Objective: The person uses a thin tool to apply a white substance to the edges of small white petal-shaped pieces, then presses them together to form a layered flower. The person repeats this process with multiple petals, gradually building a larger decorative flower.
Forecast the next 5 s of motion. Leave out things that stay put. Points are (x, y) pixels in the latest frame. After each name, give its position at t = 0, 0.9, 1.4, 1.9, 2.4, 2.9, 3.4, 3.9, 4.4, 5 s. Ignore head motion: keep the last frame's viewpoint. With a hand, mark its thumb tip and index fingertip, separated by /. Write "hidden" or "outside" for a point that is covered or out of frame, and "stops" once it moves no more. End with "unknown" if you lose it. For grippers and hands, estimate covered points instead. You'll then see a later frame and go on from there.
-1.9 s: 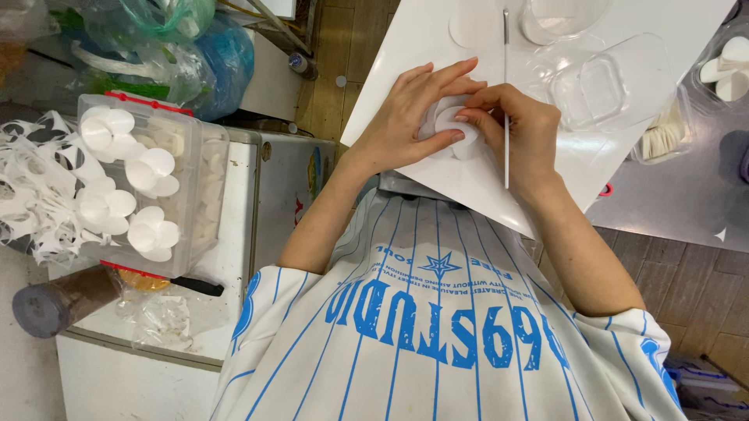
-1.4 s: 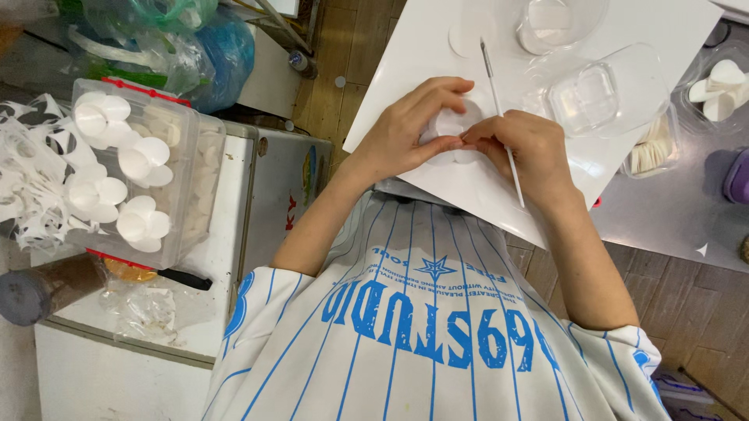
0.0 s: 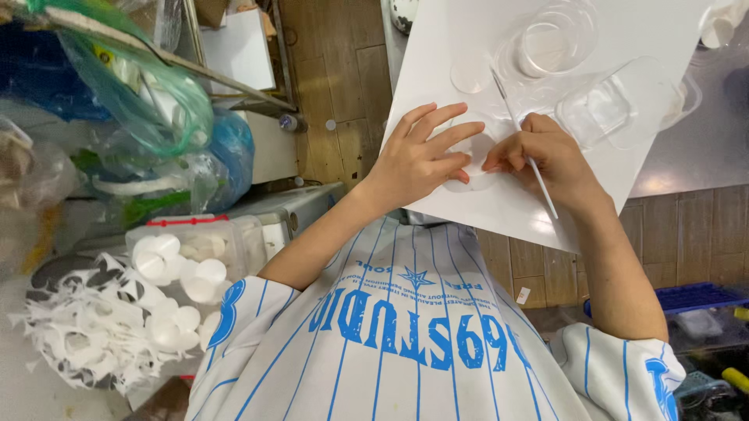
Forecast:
thin white brush: (523, 143) (512, 156) (518, 159) (698, 115) (689, 164) (558, 204) (555, 205) (535, 216) (551, 197) (551, 204)
layered white petal flower: (472, 157) (461, 146) (463, 153) (467, 148) (467, 137) stops
left hand: (471, 181)/(457, 166) (473, 172)/(455, 158) (458, 156)/(465, 153) (459, 166)/(495, 123) (474, 177)/(479, 115) (480, 178)/(479, 115) (482, 181)/(476, 113) (484, 177)/(474, 105) (477, 167)/(485, 104) (463, 162)/(489, 109)
right hand: (504, 173)/(523, 173) (483, 172)/(499, 177) (476, 177)/(494, 175) (703, 73)/(649, 106) (701, 159)/(639, 136) (532, 184)/(531, 174) (533, 186)/(527, 175) (521, 199)/(513, 180) (530, 180)/(529, 166) (529, 185)/(523, 175)

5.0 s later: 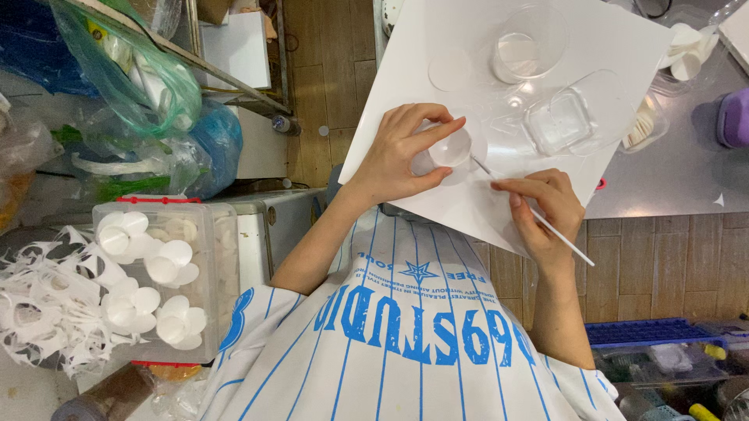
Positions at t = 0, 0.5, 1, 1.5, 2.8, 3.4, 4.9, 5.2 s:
thin white brush: (531, 210) (553, 206) (567, 217) (512, 148) (510, 160) (519, 143) (515, 151) (510, 149)
round white petal: (449, 69) (451, 74) (453, 79) (450, 162) (448, 164) (449, 151) stops
left hand: (444, 174)/(463, 123) (451, 134)/(457, 82) (459, 81)/(453, 40) (456, 160)/(444, 154) (441, 167)/(434, 159) (447, 157)/(432, 154) (445, 169)/(427, 151) (447, 170)/(435, 156)
right hand: (509, 194)/(503, 183) (535, 187)/(529, 177) (551, 189)/(538, 171) (463, 154)/(474, 137) (466, 163)/(472, 150) (465, 156)/(480, 143) (463, 162)/(491, 169) (454, 172)/(475, 174)

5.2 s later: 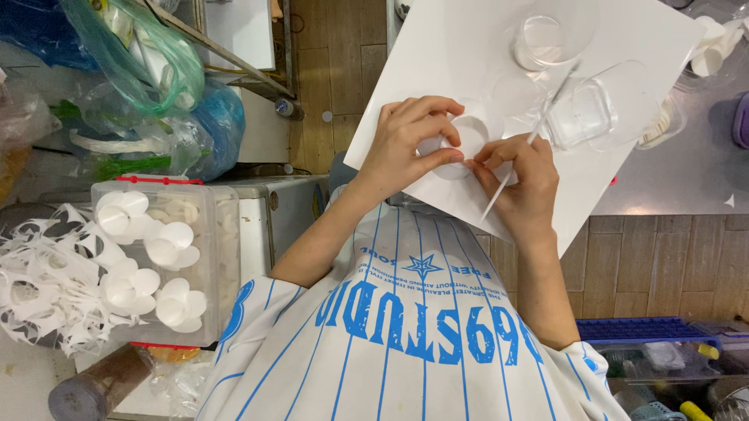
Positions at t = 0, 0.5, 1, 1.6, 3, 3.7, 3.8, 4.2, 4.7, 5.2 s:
thin white brush: (529, 141) (512, 158) (526, 155) (525, 152) (661, 128) (536, 230) (528, 237) (523, 245) (568, 230) (587, 160)
layered white petal flower: (463, 139) (462, 143) (467, 147) (463, 149) (473, 163) (472, 150) (471, 149) (471, 157) stops
round white petal: (516, 97) (516, 97) (516, 97) (516, 97) (516, 97) (516, 97) (516, 97) (516, 97) (513, 112) (499, 167)
left hand: (462, 161)/(450, 146) (463, 173)/(454, 162) (458, 173)/(456, 151) (461, 177)/(453, 171) (455, 178)/(455, 165) (466, 180)/(454, 155) (466, 180)/(454, 155) (469, 179)/(463, 140) (501, 127)/(492, 97) (495, 167)/(491, 141)
right hand: (469, 163)/(491, 166) (474, 168)/(491, 183) (486, 174)/(502, 181) (486, 174)/(501, 176) (659, 90)/(624, 129) (529, 224)/(523, 208) (520, 226)/(514, 213) (517, 242)/(510, 226) (564, 236)/(565, 216) (512, 179)/(535, 159)

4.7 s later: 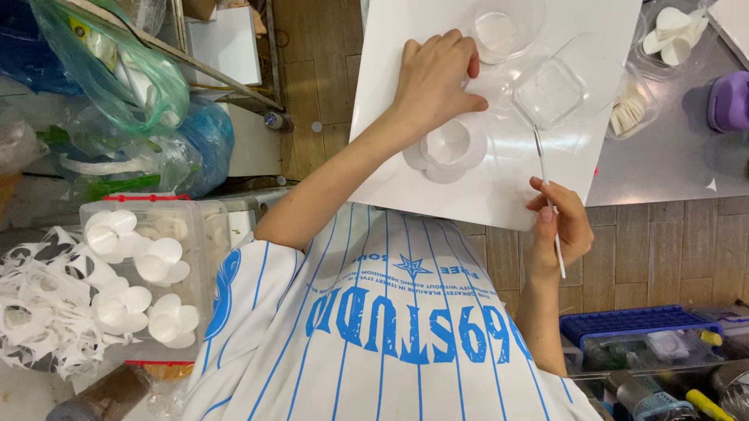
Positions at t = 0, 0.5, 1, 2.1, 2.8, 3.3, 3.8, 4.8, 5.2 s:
thin white brush: (549, 200) (559, 128) (564, 100) (533, 89) (500, 134) (502, 129) (503, 121) (518, 119) (567, 156)
layered white petal flower: (447, 143) (447, 143) (448, 125) (443, 129) (453, 129) (451, 131) (450, 133) (445, 133) (457, 131)
round white petal: (488, 90) (475, 140) (471, 135) (445, 131) (453, 129) (453, 131) (451, 133) hidden hidden
left hand: (479, 106)/(467, 77) (470, 139)/(465, 114) (447, 160)/(461, 88) (445, 145)/(457, 76) (441, 155)/(441, 140) (437, 153)/(426, 141) (435, 146)/(425, 135) (467, 190)/(474, 123) (473, 179)/(477, 108)
right hand: (545, 207)/(545, 187) (490, 153)/(511, 131) (486, 135)/(512, 111) (452, 131)/(481, 82) (451, 155)/(462, 166) (458, 158)/(476, 174) (472, 158)/(489, 168) (462, 157)/(493, 162) (489, 170)/(513, 182)

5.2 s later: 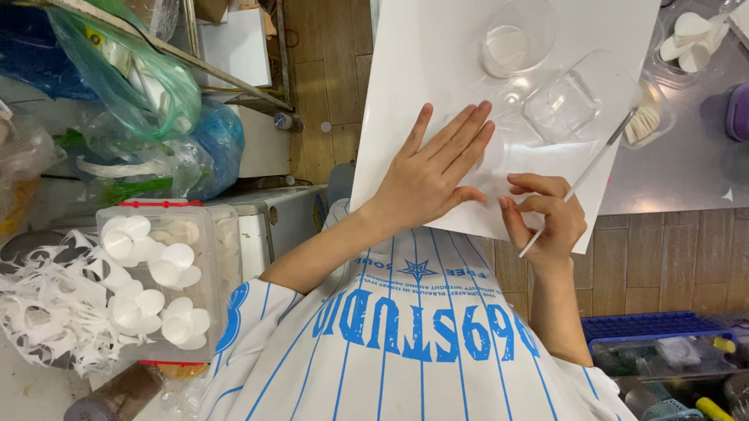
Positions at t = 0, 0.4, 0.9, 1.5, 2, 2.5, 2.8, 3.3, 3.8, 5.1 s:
thin white brush: (578, 181) (573, 184) (573, 185) (572, 183) (579, 189) (568, 172) (525, 140) (504, 147) (501, 157) (503, 179)
layered white petal flower: (466, 154) (465, 148) hidden hidden (463, 156) (436, 152) (446, 169) (458, 183) (470, 176) (474, 194)
metal ring mold: hidden hidden hidden hidden hidden (434, 152) (449, 171) (458, 185) (466, 196) (464, 209)
left hand: (483, 202)/(486, 132) (472, 171)/(481, 122) (495, 151)/(486, 93) (490, 202)/(497, 128) (478, 186)/(485, 125) (391, 130)/(430, 123) (424, 151)/(457, 142) (450, 160)/(474, 148) (462, 180)/(471, 152) (478, 170)/(508, 144)
right hand: (499, 192)/(523, 206) (498, 194)/(521, 206) (497, 194)/(519, 206) (503, 194)/(521, 199) (512, 194)/(528, 200) (498, 178)/(511, 183) (472, 163)/(480, 164) (478, 180)/(482, 173) (486, 180)/(487, 180) (488, 194)/(501, 207)

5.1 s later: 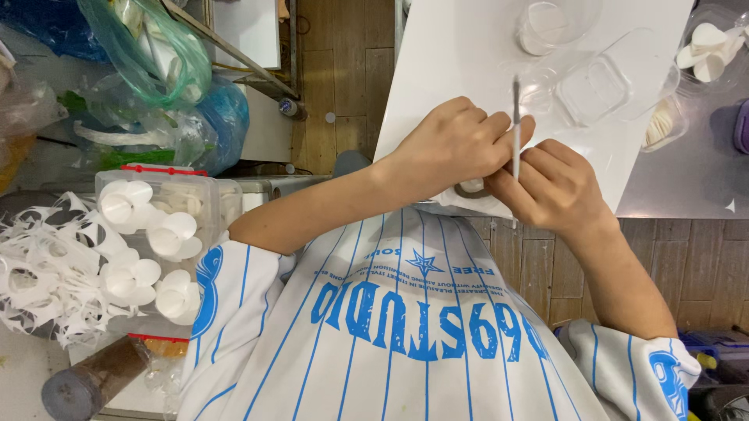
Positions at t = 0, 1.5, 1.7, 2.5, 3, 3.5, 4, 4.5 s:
thin white brush: (516, 150) (491, 158) (497, 158) (556, 107) (539, 142) (620, 127) (565, 127) (577, 135)
layered white petal flower: (486, 164) (486, 168) (490, 165) (499, 138) (501, 148) (523, 131) (503, 144) (505, 151)
metal ring mold: (474, 179) (474, 183) (478, 180) (491, 157) (489, 161) (521, 147) (488, 160) (493, 166)
left hand: (492, 140)/(524, 111) (467, 155)/(465, 148) (483, 156)/(474, 144) (480, 134)/(493, 114) (478, 130)/(482, 119) (508, 162)/(514, 98) (498, 135)/(507, 100) (476, 134)/(491, 116)
right hand: (499, 165)/(511, 178) (497, 166)/(501, 169) (502, 165)/(503, 170) (514, 145)/(523, 142) (508, 153)/(512, 150) (543, 139)/(558, 143) (510, 152)/(515, 145) (509, 156)/(525, 157)

